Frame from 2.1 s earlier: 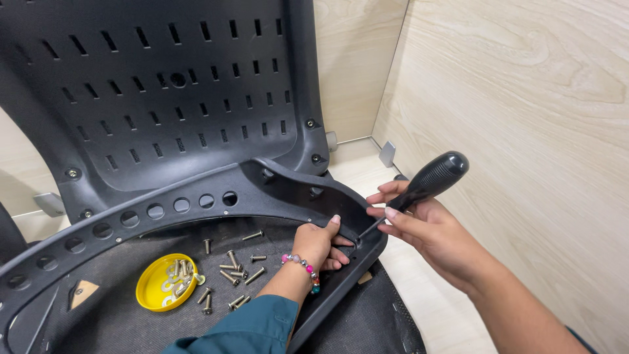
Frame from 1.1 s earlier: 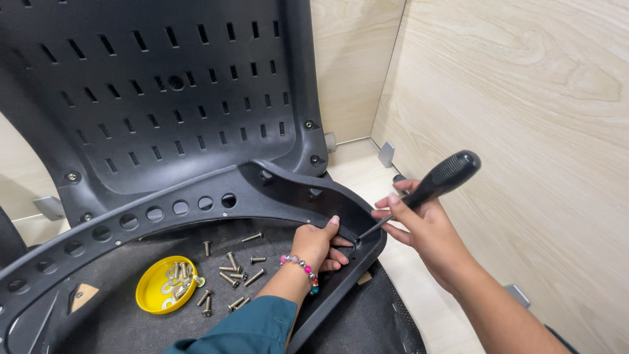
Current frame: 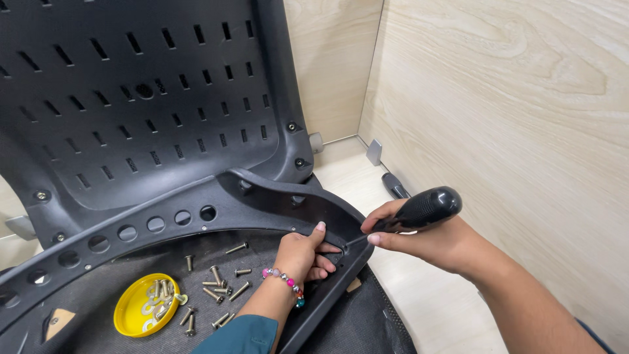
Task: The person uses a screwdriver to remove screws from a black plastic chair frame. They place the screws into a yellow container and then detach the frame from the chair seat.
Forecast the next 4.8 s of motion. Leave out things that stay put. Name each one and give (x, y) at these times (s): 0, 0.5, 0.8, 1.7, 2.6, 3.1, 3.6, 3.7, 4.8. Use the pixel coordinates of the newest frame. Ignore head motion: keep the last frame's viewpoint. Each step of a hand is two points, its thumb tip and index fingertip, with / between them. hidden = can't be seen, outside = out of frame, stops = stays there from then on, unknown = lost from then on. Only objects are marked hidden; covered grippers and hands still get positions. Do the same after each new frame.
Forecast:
black-handled screwdriver: (411, 216) (402, 197) (402, 198) (404, 196) (424, 208) (410, 197) (414, 202) (415, 201) (409, 207)
right hand: (369, 238)/(367, 230) (361, 224)/(366, 217) (361, 213)/(367, 220) (359, 219)/(375, 215) (379, 233)/(376, 220) (365, 219)/(377, 214) (388, 226)/(381, 213) (385, 226)/(380, 213) (359, 230)/(369, 219)

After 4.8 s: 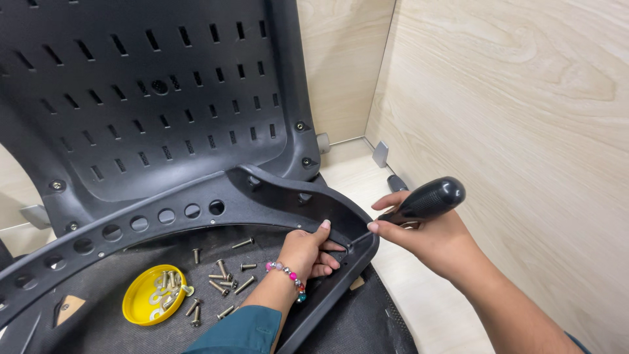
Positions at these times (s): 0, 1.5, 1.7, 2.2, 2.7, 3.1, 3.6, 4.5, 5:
black-handled screwdriver: (418, 206) (451, 242) (450, 239) (443, 233) (429, 211) (419, 202) (414, 206) (418, 197) (428, 196)
right hand: (368, 228)/(378, 217) (410, 254)/(413, 238) (410, 256)/(411, 238) (407, 253)/(402, 237) (389, 237)/(396, 219) (375, 229)/(393, 216) (371, 226)/(381, 226) (372, 212)/(377, 211) (387, 209)/(386, 200)

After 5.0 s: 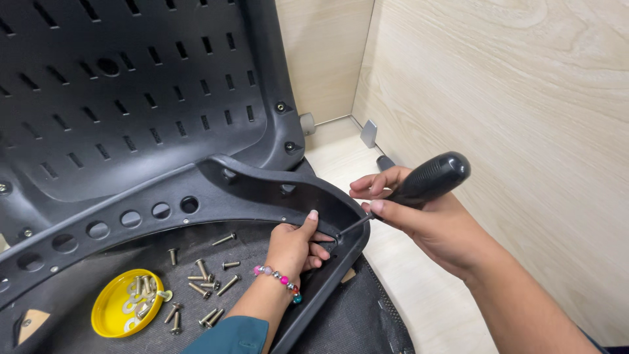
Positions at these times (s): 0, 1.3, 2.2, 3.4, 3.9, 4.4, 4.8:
black-handled screwdriver: (415, 189) (415, 189) (425, 207) (428, 185) (436, 205) (442, 201) (440, 198)
left hand: (314, 212)/(327, 241) (314, 212)/(328, 241) (335, 236)/(328, 237) (338, 240)/(329, 241) stops
right hand: (370, 205)/(368, 194) (364, 196)/(380, 209) (368, 224)/(379, 212) (418, 188)/(412, 185) (414, 219)/(420, 206) (428, 210)/(467, 173) (422, 204)/(462, 174)

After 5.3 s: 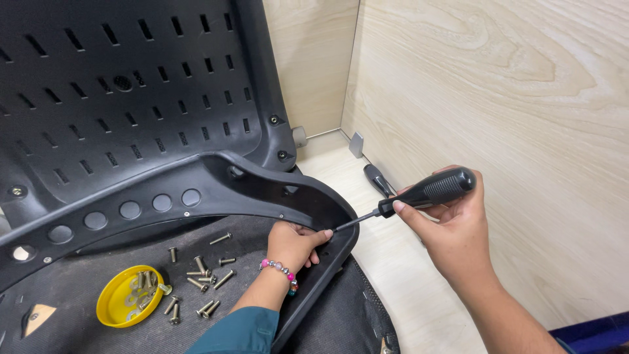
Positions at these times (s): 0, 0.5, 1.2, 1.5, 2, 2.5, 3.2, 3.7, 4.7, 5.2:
black-handled screwdriver: (415, 196) (422, 207) (404, 209) (403, 208) (394, 189) (392, 187) (399, 192) (405, 193) (374, 242) (364, 249)
black plastic armrest frame: (162, 185) (167, 194) (166, 198) (168, 195) (166, 193) (167, 191) (177, 189) stops
left hand: (329, 234)/(321, 240) (322, 229)/(319, 239) (323, 229)/(320, 239) (323, 229)/(321, 239) (323, 227)/(321, 237) (323, 228)/(322, 238) (324, 225)/(324, 236) (325, 224)/(324, 234) (305, 204)/(310, 222) (242, 189)/(252, 204)
right hand: (403, 202)/(435, 177) (415, 209)/(447, 190) (398, 214)/(429, 190) (387, 209)/(428, 191) (402, 179)/(425, 152) (406, 192)/(409, 174) (388, 172)/(430, 194) (396, 170)/(418, 198) (378, 257)/(386, 248) (365, 256)/(371, 244)

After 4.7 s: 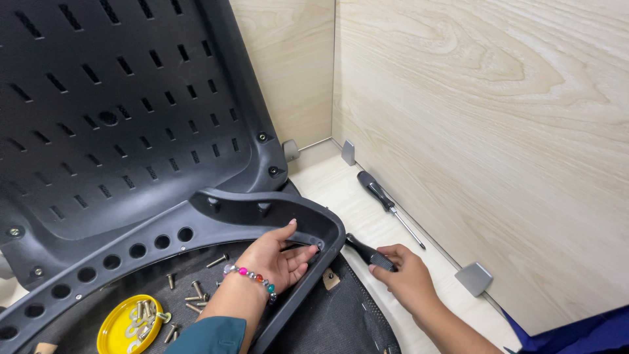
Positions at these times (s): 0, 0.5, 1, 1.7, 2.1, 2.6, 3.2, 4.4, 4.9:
black-handled screwdriver: (366, 253) (356, 260) hidden hidden hidden (365, 271) stops
black plastic armrest frame: (162, 227) (161, 227) (173, 223) (248, 167) (435, 97) (473, 102) (430, 121) (412, 129) (412, 129)
left hand: (293, 221)/(301, 239) (228, 213)/(240, 226) (235, 208)/(247, 224) (329, 207)/(320, 218) (466, 179)/(431, 153) (489, 138)/(469, 164) (440, 152)/(449, 181) (197, 312)/(171, 292) (201, 346)/(147, 318)
right hand: (371, 267)/(379, 256) (358, 267)/(364, 254) (328, 265)/(343, 216) (362, 256)/(365, 265) (436, 250)/(418, 248) (461, 252)/(489, 229) (441, 255)/(469, 231) (303, 336)/(320, 272) outside/(284, 298)

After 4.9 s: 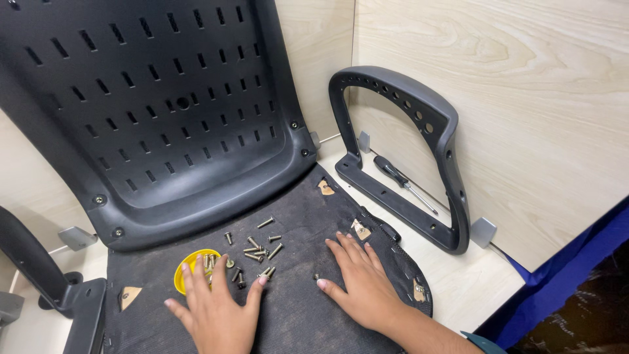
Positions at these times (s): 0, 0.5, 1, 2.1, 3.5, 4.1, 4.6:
bunch of silver screws: (258, 256) (258, 256) (258, 256) (257, 267) hidden (278, 251) (345, 220)
left hand: (263, 280)/(218, 257) (256, 282)/(204, 261) (263, 271)/(247, 235) (242, 277)/(249, 253) (210, 273)/(215, 254) (242, 265)/(219, 245) (306, 284)/(296, 251)
right hand: (319, 282)/(330, 239) (300, 283)/(315, 238) (273, 278)/(289, 225) (258, 273)/(251, 255) (259, 262)/(258, 262) (253, 241)/(270, 256) (339, 200)/(342, 203)

